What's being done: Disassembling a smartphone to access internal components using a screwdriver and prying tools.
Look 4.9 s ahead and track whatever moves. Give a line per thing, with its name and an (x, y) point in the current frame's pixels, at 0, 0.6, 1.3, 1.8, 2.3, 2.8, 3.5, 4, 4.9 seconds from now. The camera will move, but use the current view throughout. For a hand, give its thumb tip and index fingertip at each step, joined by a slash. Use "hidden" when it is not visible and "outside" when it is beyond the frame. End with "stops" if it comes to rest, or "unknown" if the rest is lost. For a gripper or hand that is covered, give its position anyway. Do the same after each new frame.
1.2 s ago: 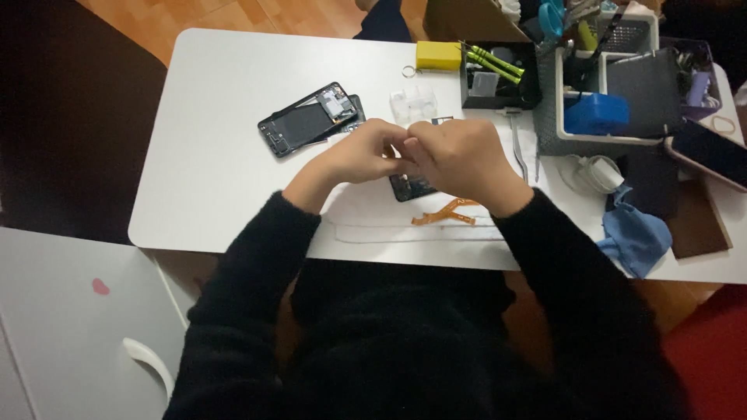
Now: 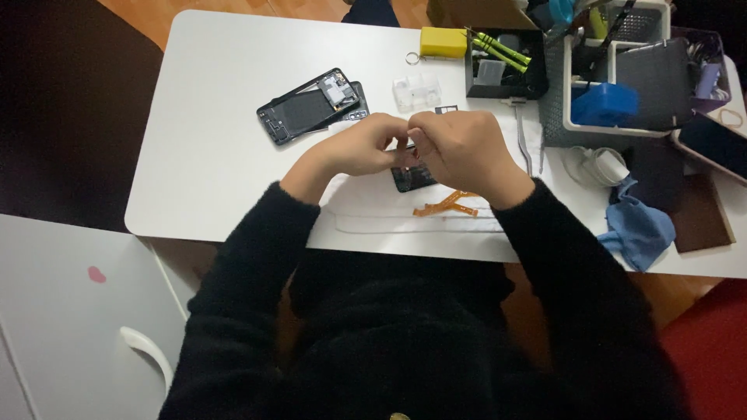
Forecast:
red precision screwdriver: (413, 152) hidden hidden (417, 151) (417, 151) (419, 151) (439, 141) stops
left hand: (418, 167)/(428, 150) (423, 160)/(427, 140) (423, 165)/(428, 140) (423, 165)/(424, 153) (424, 169)/(429, 147) (426, 170)/(426, 150) (409, 173)/(410, 166) (414, 167)/(406, 162) (403, 169)/(398, 168)
right hand: (413, 127)/(411, 131) (412, 130)/(412, 132) (414, 128)/(411, 129) (417, 126)/(411, 128) (413, 127)/(410, 125) (413, 127)/(410, 120) (442, 99)/(437, 93) (441, 103)/(434, 97) (439, 108)/(433, 98)

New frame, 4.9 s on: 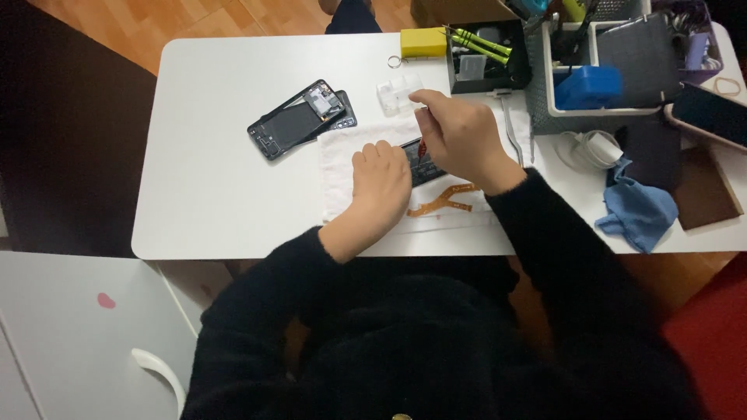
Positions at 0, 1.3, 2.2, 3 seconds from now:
red precision screwdriver: (423, 146) (434, 111) (420, 122) (394, 126)
left hand: (394, 171)/(389, 170) (395, 135)/(388, 141) (387, 106)/(397, 92) (414, 131)/(400, 136)
right hand: (419, 109)/(412, 99) (409, 117)/(409, 131) (405, 139)/(400, 138) (407, 124)/(397, 88)

